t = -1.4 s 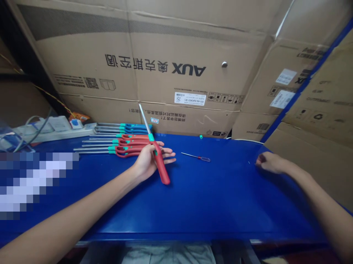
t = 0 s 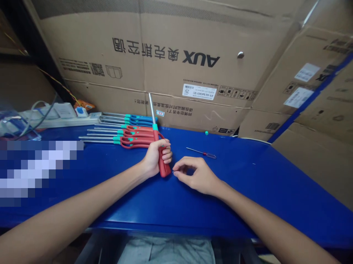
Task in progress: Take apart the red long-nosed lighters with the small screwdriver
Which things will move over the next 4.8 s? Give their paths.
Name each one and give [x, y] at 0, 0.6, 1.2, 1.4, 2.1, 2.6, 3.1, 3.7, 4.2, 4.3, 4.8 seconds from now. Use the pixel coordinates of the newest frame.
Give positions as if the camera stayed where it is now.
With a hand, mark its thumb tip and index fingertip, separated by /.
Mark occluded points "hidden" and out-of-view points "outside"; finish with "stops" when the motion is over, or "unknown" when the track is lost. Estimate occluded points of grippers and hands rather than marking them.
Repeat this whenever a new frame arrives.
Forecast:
right hand: [176, 173]/[173, 174] [172, 178]/[169, 180] [169, 178]/[168, 179] [170, 177]/[169, 178] [171, 178]/[170, 179] [172, 177]/[171, 181] [171, 176]/[171, 180] [172, 176]/[171, 180] [173, 177]/[171, 180] [172, 176]/[172, 181] [182, 164]/[181, 158]

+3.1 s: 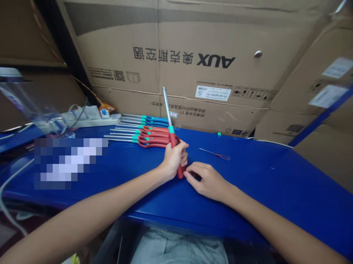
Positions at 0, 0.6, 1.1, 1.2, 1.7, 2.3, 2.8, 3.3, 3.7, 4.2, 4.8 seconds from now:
red long-nosed lighter: [174, 144] [173, 145] [173, 144] [173, 144] [172, 142] [162, 136] [163, 137] stops
small screwdriver with translucent purple handle: [216, 154] [216, 154] [216, 154] [216, 154] [216, 154] [198, 163] stops
left hand: [191, 145]/[181, 146] [191, 145]/[180, 147] [191, 145]/[181, 147] [191, 145]/[181, 147] [188, 143]/[178, 146] [177, 136]/[166, 139] [178, 136]/[166, 140] [178, 138]/[166, 141] [178, 137]/[167, 140] [180, 138]/[169, 141] [180, 139]/[170, 141]
right hand: [186, 174]/[185, 179] [186, 175]/[185, 178] [187, 176]/[185, 179] [186, 174]/[186, 179] [195, 164]/[194, 158] [201, 166]/[200, 165] [201, 167]/[198, 166] [201, 166]/[199, 166] [201, 167]/[199, 166] [199, 163]/[196, 167] [199, 163]/[198, 167]

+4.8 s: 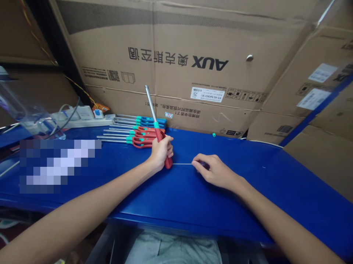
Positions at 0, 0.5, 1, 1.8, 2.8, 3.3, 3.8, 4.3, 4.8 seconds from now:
red long-nosed lighter: [161, 139] [160, 138] [161, 139] [184, 154] [176, 167] [180, 163] [172, 165] stops
small screwdriver with translucent purple handle: [192, 164] [192, 163] [193, 164] [212, 148] [220, 138] [221, 140] [209, 145] stops
left hand: [176, 139]/[165, 142] [175, 139]/[165, 141] [176, 140]/[166, 142] [195, 158]/[190, 150] [183, 171]/[186, 166] [187, 167]/[193, 165] [179, 169]/[186, 167] stops
right hand: [194, 163]/[193, 167] [193, 164]/[192, 167] [191, 162]/[192, 166] [206, 152]/[208, 152] [213, 142]/[215, 138] [214, 143]/[216, 130] [207, 147]/[210, 133] [203, 150]/[206, 135] [206, 149]/[211, 135]

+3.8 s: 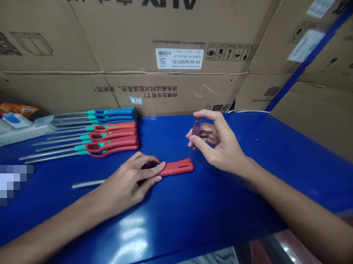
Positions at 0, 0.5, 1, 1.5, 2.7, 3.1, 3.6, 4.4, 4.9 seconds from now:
right hand: [191, 138]/[193, 116] [187, 144]/[187, 121] [191, 141]/[194, 120] [189, 145]/[188, 116] [191, 145]/[184, 117] [188, 146]/[186, 119] [189, 146]/[186, 119] [192, 146]/[186, 117] [192, 143]/[188, 123]

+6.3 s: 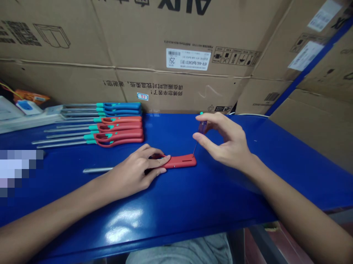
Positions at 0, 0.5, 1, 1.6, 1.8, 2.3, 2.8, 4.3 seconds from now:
small screwdriver with translucent purple handle: [199, 136] [197, 137] [198, 135] [186, 138] [179, 129] [174, 131] [194, 130] [196, 137]
right hand: [199, 136]/[195, 120] [201, 136]/[196, 122] [199, 135]/[198, 119] [191, 134]/[197, 131] [185, 138]/[193, 139] [176, 136]/[180, 137] [193, 147]/[193, 141] [198, 135]/[191, 124]

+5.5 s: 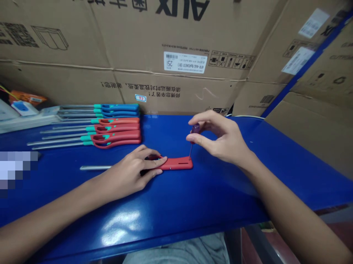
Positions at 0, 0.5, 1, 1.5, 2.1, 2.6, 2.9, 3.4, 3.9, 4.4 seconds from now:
red long-nosed lighter: [152, 164] [152, 164] [152, 164] [151, 164] [152, 164] [152, 164] [152, 165] [148, 160] [164, 184] [178, 156]
small screwdriver with translucent purple handle: [193, 139] [193, 141] [196, 142] [194, 139] [194, 141] [195, 141] [197, 137] [218, 137] [212, 177] [194, 165]
left hand: [161, 169]/[170, 162] [161, 169]/[170, 162] [162, 169]/[170, 162] [161, 169]/[170, 161] [161, 168]/[171, 162] [162, 169]/[171, 162] [162, 168]/[171, 162] [142, 160]/[159, 155] [150, 176]/[168, 164] [155, 186]/[164, 164]
right hand: [189, 138]/[190, 126] [193, 138]/[195, 130] [188, 145]/[201, 133] [196, 138]/[188, 127] [189, 146]/[193, 136] [188, 147]/[197, 136] [188, 136]/[202, 130] [201, 153]/[194, 141] [180, 229]/[147, 189] [168, 180]/[163, 174]

